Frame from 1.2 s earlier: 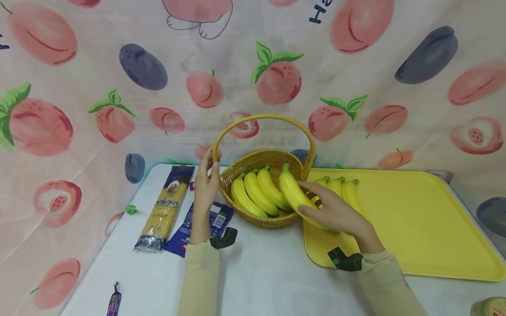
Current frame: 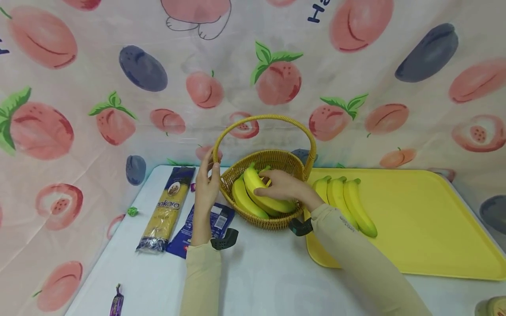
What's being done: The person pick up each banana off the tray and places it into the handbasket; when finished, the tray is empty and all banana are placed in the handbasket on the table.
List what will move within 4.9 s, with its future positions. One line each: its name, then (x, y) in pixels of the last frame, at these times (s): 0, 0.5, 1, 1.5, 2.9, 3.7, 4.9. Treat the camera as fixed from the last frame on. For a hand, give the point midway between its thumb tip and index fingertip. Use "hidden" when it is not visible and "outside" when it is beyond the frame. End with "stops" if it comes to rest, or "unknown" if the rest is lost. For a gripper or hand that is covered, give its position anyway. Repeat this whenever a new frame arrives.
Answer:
yellow banana: (261, 193) (252, 193) (244, 198) stops
right hand: (257, 183) (248, 185) (239, 190) (241, 185) (316, 187) (353, 197) (355, 199)

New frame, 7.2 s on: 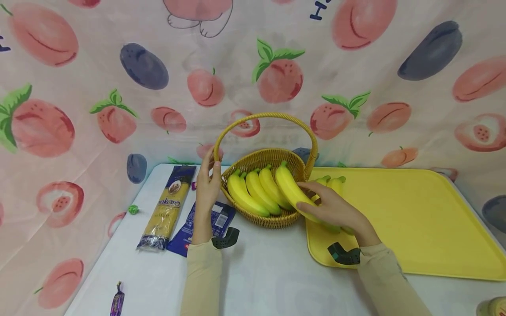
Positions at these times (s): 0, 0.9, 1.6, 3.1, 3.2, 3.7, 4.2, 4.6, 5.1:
yellow banana: (295, 195) (268, 186) (257, 190) stops
yellow banana: (334, 189) (334, 189) (334, 189) (334, 189) (334, 189) (334, 189) (334, 189) (357, 211) (358, 211)
right hand: (296, 194) (269, 180) (257, 186) (288, 189) (294, 190) (334, 190) (342, 191) stops

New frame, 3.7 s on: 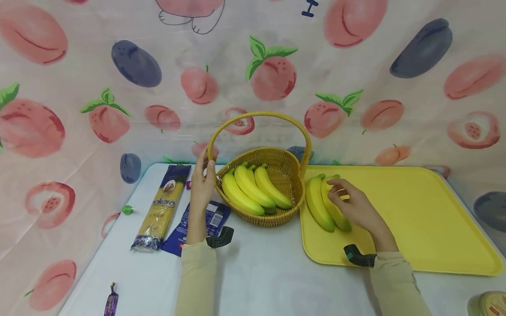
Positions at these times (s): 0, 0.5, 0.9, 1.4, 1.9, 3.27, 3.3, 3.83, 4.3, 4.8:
yellow banana: (331, 205) (331, 205) (333, 204) (333, 203) (329, 201) (306, 194) (304, 194) (292, 185) (274, 182) (262, 181)
right hand: (327, 188) (335, 189) (334, 192) (335, 191) (333, 187) (315, 191) (314, 191) (295, 180) (276, 172) (263, 173)

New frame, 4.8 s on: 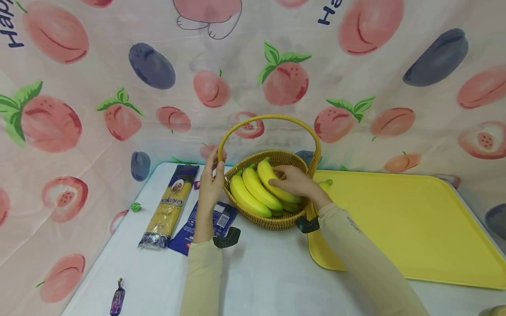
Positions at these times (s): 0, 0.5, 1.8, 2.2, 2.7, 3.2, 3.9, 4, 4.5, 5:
yellow banana: (323, 188) (323, 188) (323, 188) (327, 209) (326, 210) (330, 206) (323, 204) (321, 204) (306, 203) (295, 189)
right hand: (272, 175) (268, 177) (323, 189) (326, 193) (325, 199) (331, 196) (328, 201) (327, 203) (313, 200) (299, 182)

